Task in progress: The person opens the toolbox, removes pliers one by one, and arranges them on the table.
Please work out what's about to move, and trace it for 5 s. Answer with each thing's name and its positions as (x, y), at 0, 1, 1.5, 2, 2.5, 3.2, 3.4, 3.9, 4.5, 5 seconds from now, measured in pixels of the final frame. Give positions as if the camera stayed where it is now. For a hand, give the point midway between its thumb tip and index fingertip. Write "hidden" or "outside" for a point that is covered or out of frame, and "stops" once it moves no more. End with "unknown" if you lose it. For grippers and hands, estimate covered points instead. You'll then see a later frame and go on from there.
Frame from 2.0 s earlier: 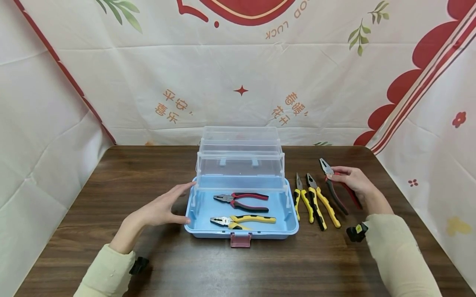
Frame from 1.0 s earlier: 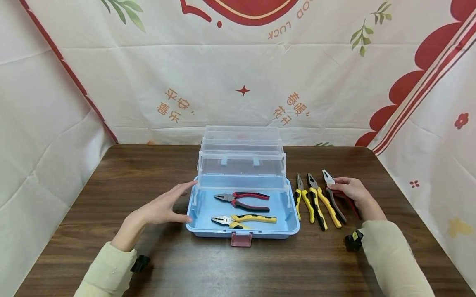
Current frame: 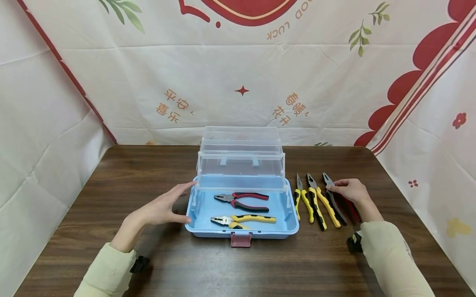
right hand: (338, 186) (334, 164) (312, 154) (282, 158) (254, 169) (232, 182) (227, 184) (221, 198) (219, 215) (231, 218)

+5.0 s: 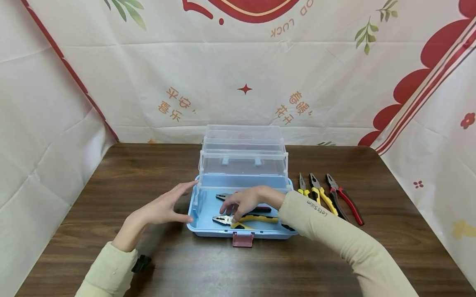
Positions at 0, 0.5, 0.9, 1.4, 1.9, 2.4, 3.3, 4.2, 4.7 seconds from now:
yellow and black pliers: (242, 221) (245, 222) (245, 222) (248, 223) (250, 223) (247, 221) (243, 218) (254, 199) (273, 192)
right hand: (233, 218) (233, 222) (235, 224) (240, 228) (243, 228) (241, 225) (235, 215) (249, 192) (265, 185)

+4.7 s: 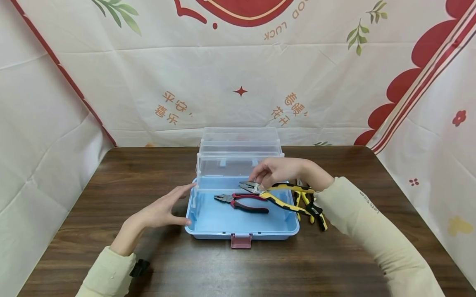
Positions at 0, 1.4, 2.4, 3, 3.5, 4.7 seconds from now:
yellow and black pliers: (270, 192) (346, 182) (360, 193) (361, 194) (356, 192) (352, 193)
right hand: (262, 185) (342, 171) (361, 180) (363, 181) (357, 178) (353, 182)

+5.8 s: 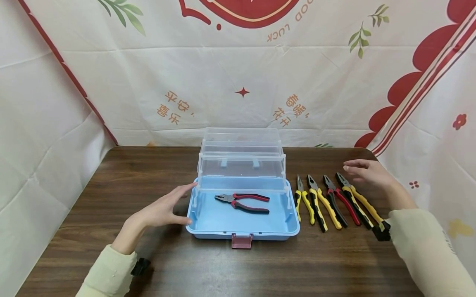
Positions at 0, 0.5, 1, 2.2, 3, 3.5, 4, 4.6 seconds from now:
right hand: (352, 166) (335, 164) (318, 173) (283, 178) (257, 172) (243, 172) (232, 185) (224, 211)

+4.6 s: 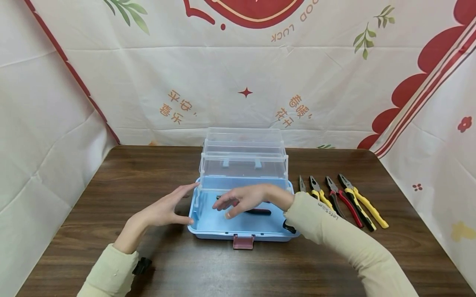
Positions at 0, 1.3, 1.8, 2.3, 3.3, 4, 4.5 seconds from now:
red and black pliers: (245, 205) (241, 214) (241, 215) (240, 219) (240, 220) (240, 220) (243, 211)
right hand: (226, 212) (233, 215) (237, 215) (236, 219) (236, 221) (236, 223) (238, 212)

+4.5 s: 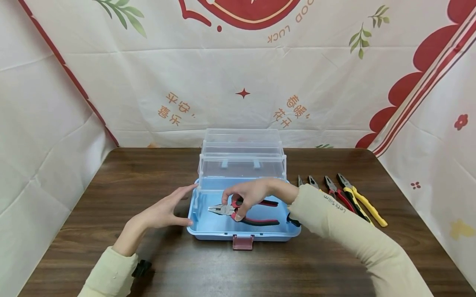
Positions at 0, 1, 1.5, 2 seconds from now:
red and black pliers: (241, 211) (278, 185) (301, 184) (330, 182)
right hand: (237, 213) (273, 183) (298, 180) (329, 180)

